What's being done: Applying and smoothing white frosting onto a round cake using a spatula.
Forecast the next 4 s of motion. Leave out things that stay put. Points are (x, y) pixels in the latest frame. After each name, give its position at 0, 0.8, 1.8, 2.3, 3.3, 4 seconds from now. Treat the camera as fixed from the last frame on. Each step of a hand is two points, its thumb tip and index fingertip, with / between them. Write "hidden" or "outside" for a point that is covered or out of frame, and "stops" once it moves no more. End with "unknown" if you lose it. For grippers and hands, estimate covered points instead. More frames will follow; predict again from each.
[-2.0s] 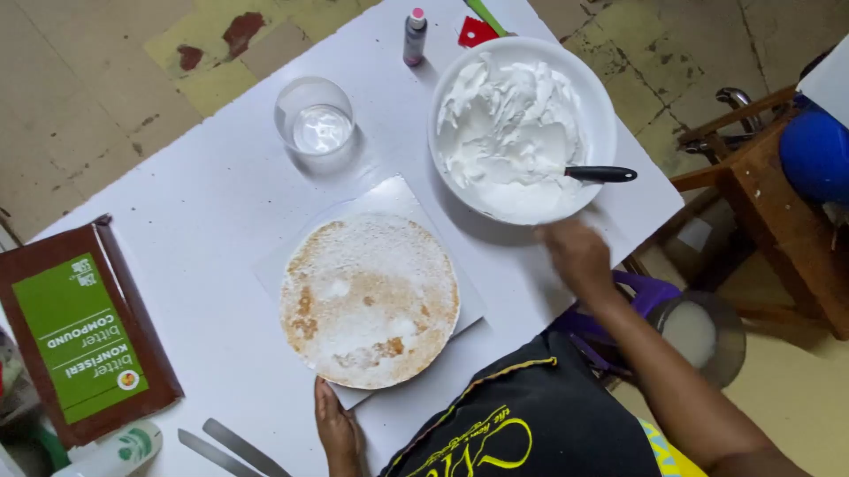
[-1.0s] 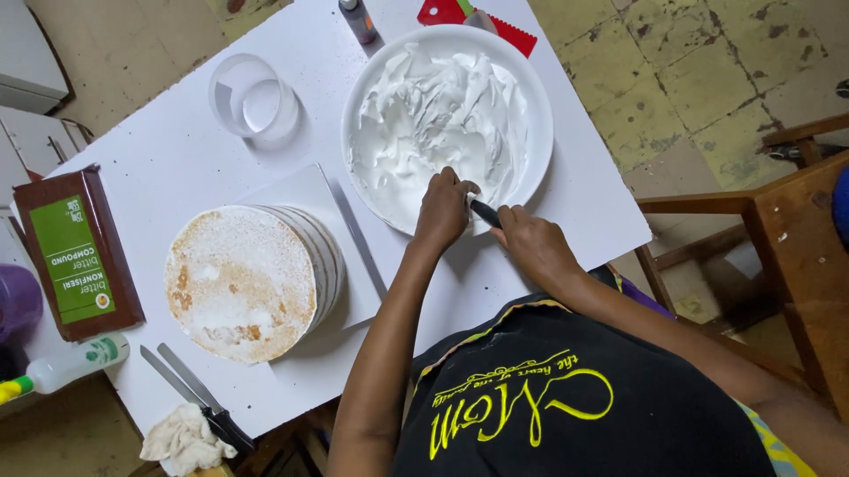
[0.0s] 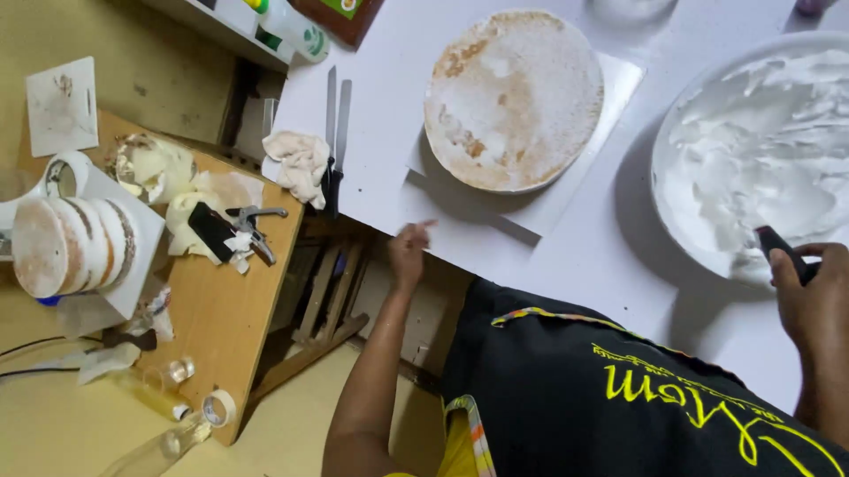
white bowl of frosting: (769, 159) (769, 159) (728, 170) (725, 171) (721, 176) (719, 186)
black-handled rubber spatula: (767, 238) (769, 233) (821, 240) (659, 273) (743, 254) (740, 228)
left hand: (421, 227)/(426, 244) (372, 218)/(373, 223) (605, 181)/(597, 185) (589, 189)/(615, 195) (578, 175)/(593, 170) (586, 200)/(595, 192)
right hand: (779, 255)/(799, 251) (815, 302)/(835, 274) outside (688, 328)/(677, 308) (791, 317)/(810, 296) (734, 277)/(733, 266)

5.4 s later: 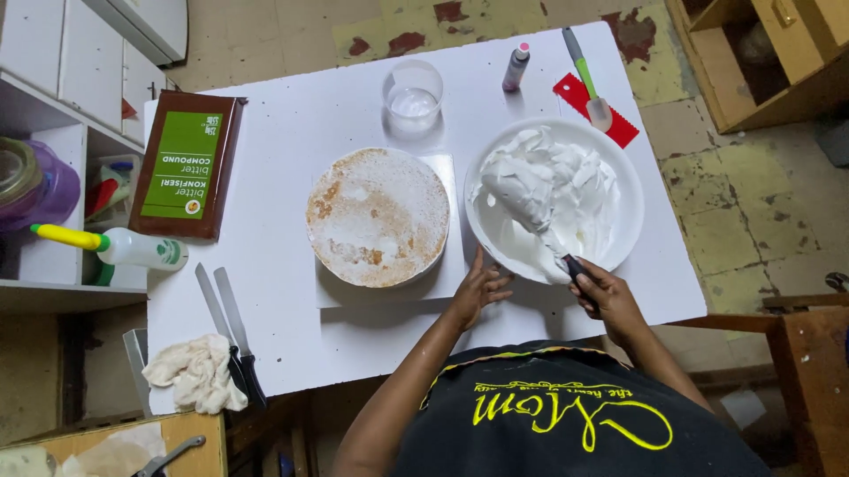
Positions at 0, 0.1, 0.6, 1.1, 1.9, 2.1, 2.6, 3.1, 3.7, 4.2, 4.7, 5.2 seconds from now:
white bowl of frosting: (554, 200) (554, 200) (554, 200) (554, 200) (551, 196) (552, 203) (543, 208) (553, 197) (617, 209) (623, 214) stops
black-handled rubber spatula: (547, 235) (562, 225) (503, 208) (563, 178) (558, 276) (549, 254) (466, 226) (586, 256) (651, 288) stops
crumpled cream cloth: (196, 372) (196, 372) (196, 372) (196, 372) (196, 372) (196, 372) (196, 372) (196, 372) (196, 372) (196, 372) (131, 389) (104, 417)
left hand: (496, 272)/(478, 244) (495, 281)/(479, 250) (490, 285)/(501, 268) (466, 266)/(486, 256) (473, 245)/(483, 238) (471, 246)/(484, 239) (479, 249)/(484, 242) (476, 246)/(476, 237) (549, 269)/(552, 257) (272, 360)/(277, 357) (144, 416)/(144, 408) (61, 413)/(92, 425)
right hand: (580, 277)/(574, 258) (596, 272)/(592, 251) (548, 248)/(533, 256) (601, 222)/(600, 194) (595, 295)/(587, 279) (582, 297)/(576, 273) (511, 270)/(502, 244) (602, 265)/(602, 252) (621, 296)/(605, 280) (473, 323)/(451, 315) (166, 409)/(177, 422) (238, 386)/(247, 359)

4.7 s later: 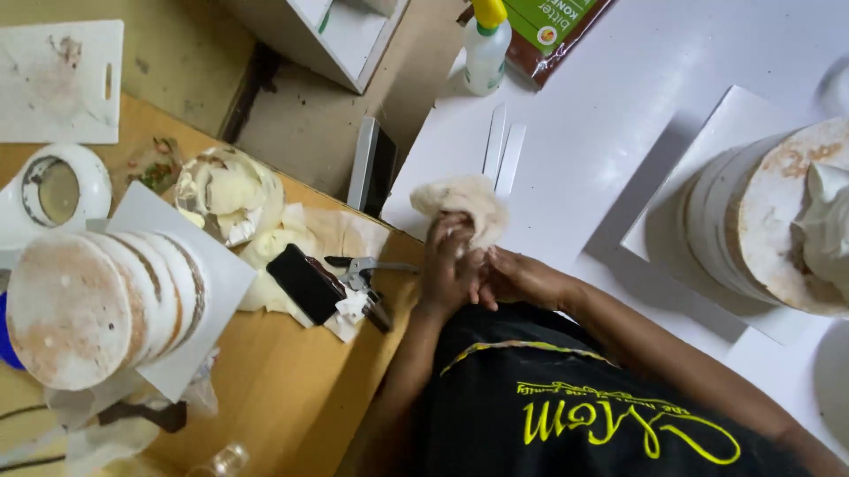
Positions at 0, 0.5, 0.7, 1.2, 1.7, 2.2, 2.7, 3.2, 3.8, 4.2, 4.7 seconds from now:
round layer cake on square board: (783, 219) (783, 219) (783, 219) (783, 219) (783, 219) (804, 209) (814, 202) (820, 186) (789, 184) (788, 190) (804, 202)
metal icing spatula with rounded tip: (511, 162) (511, 162) (507, 191) (564, 222) (778, 306) outside outside outside outside outside outside
crumpled cream cloth: (462, 207) (411, 210) (426, 187) (434, 197) stops
left hand: (481, 248)/(471, 236) (393, 184)/(404, 211) (446, 189)/(440, 180) (486, 245)/(478, 207) (613, 227)/(613, 209) (686, 244)/(649, 236) (669, 209)/(631, 202) (667, 243)/(617, 236) (631, 188)/(608, 181) (632, 223)/(612, 228) (630, 196)/(605, 190)
right hand: (487, 250)/(461, 258) (488, 250)/(505, 231) (500, 255)/(515, 215) (549, 281)/(567, 262) (759, 357)/(771, 334) outside outside outside outside outside outside

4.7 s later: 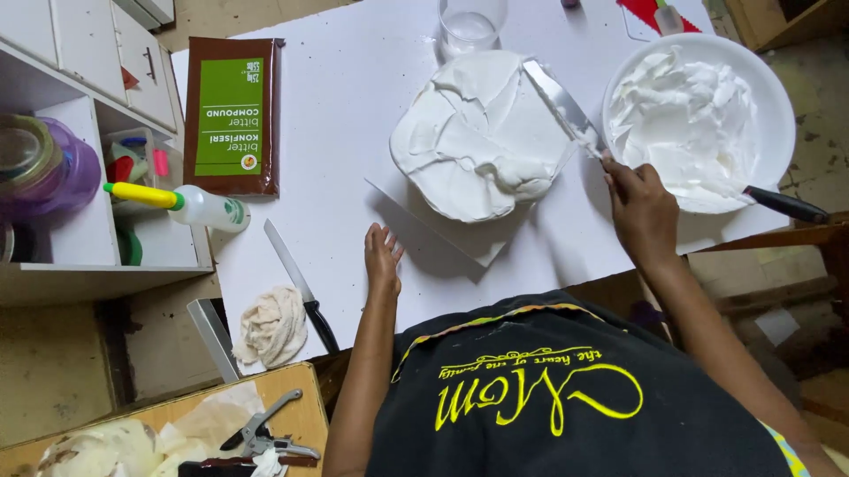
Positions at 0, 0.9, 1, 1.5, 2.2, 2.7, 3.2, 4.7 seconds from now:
round layer cake on square board: (478, 139) (478, 124) (476, 123) (465, 126) (463, 141) (475, 143) (471, 135) (459, 131)
metal icing spatula with rounded tip: (573, 117) (510, 153) (550, 112) (535, 118) (547, 145) (544, 149) (715, 127) (536, 109)
left hand: (374, 224)/(372, 226) (425, 239)/(431, 240) (413, 231)/(416, 234) (448, 252)/(439, 253) (451, 253)/(454, 254) (441, 248)/(435, 247) (431, 247)/(409, 244) (424, 246)/(434, 248)
right hand: (611, 177)/(607, 167) (552, 192)/(547, 184) (587, 164)/(584, 157) (574, 176)/(568, 162) (588, 195)/(582, 187) (579, 201)/(574, 191) (726, 181)/(734, 174) (582, 160)/(568, 141)

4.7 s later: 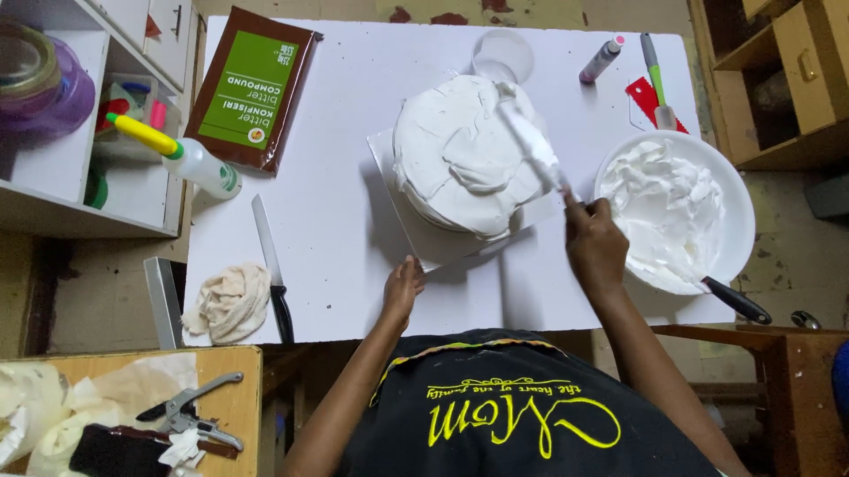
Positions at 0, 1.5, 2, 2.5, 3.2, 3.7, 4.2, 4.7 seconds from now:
round layer cake on square board: (467, 159) (482, 169) (476, 163) (461, 158) stops
metal icing spatula with rounded tip: (543, 156) (572, 178) (538, 177) (645, 164) (659, 228) (667, 227) (655, 267) (618, 258)
left hand: (407, 257)/(415, 262) (384, 222)/(373, 226) (418, 262)/(415, 263) (450, 278)/(441, 285) (618, 215)/(595, 219) (605, 225)/(590, 230) (608, 227)/(591, 232) (590, 224)/(586, 235)
right hand: (572, 212)/(564, 192) (595, 240)/(592, 228) (567, 230)/(558, 215) (678, 234)/(655, 226) (676, 253)/(665, 250) (707, 268)/(703, 261) (683, 289)/(671, 288) (637, 291)/(622, 293)

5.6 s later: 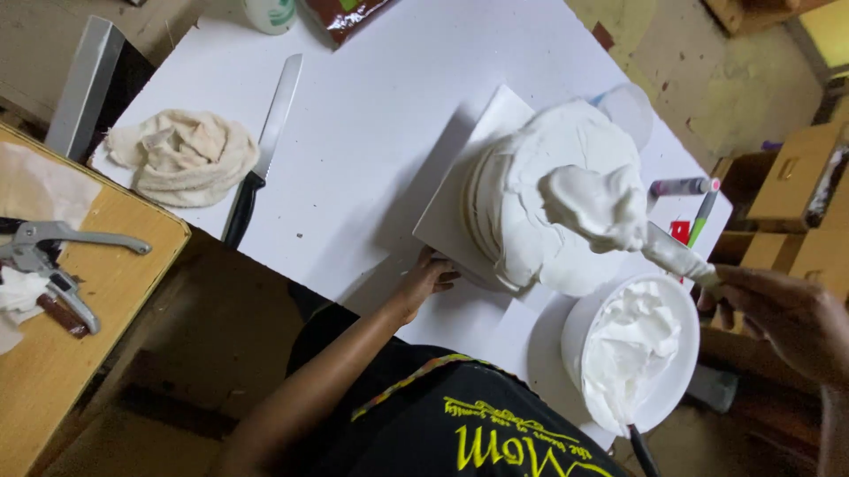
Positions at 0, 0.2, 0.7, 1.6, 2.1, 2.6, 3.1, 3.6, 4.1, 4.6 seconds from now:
round layer cake on square board: (550, 199) (536, 210) (517, 196) (521, 194) (506, 191) (504, 199) (493, 193) (506, 207) (506, 214) (503, 204)
metal icing spatula with rounded tip: (657, 242) (593, 161) (507, 164) (577, 143) (535, 152) (529, 195) (525, 173) (514, 170) (567, 160) (521, 164)
left hand: (449, 262)/(447, 240) (437, 240)/(441, 243) (423, 242)/(436, 244) (426, 240)/(437, 233) (407, 184)/(437, 198) (395, 201)/(428, 216) (387, 186)/(422, 195) (403, 227)/(425, 240) (403, 240)/(415, 232) (414, 225)/(419, 220)
right hand: (729, 294)/(707, 271) (691, 178)/(657, 155) (559, 156)/(521, 139) (620, 141)/(615, 134) (587, 152)/(557, 130) (582, 204)/(550, 180) (577, 181)/(548, 162) (563, 175)/(541, 152) (599, 147)/(594, 147) (563, 171)/(548, 147)

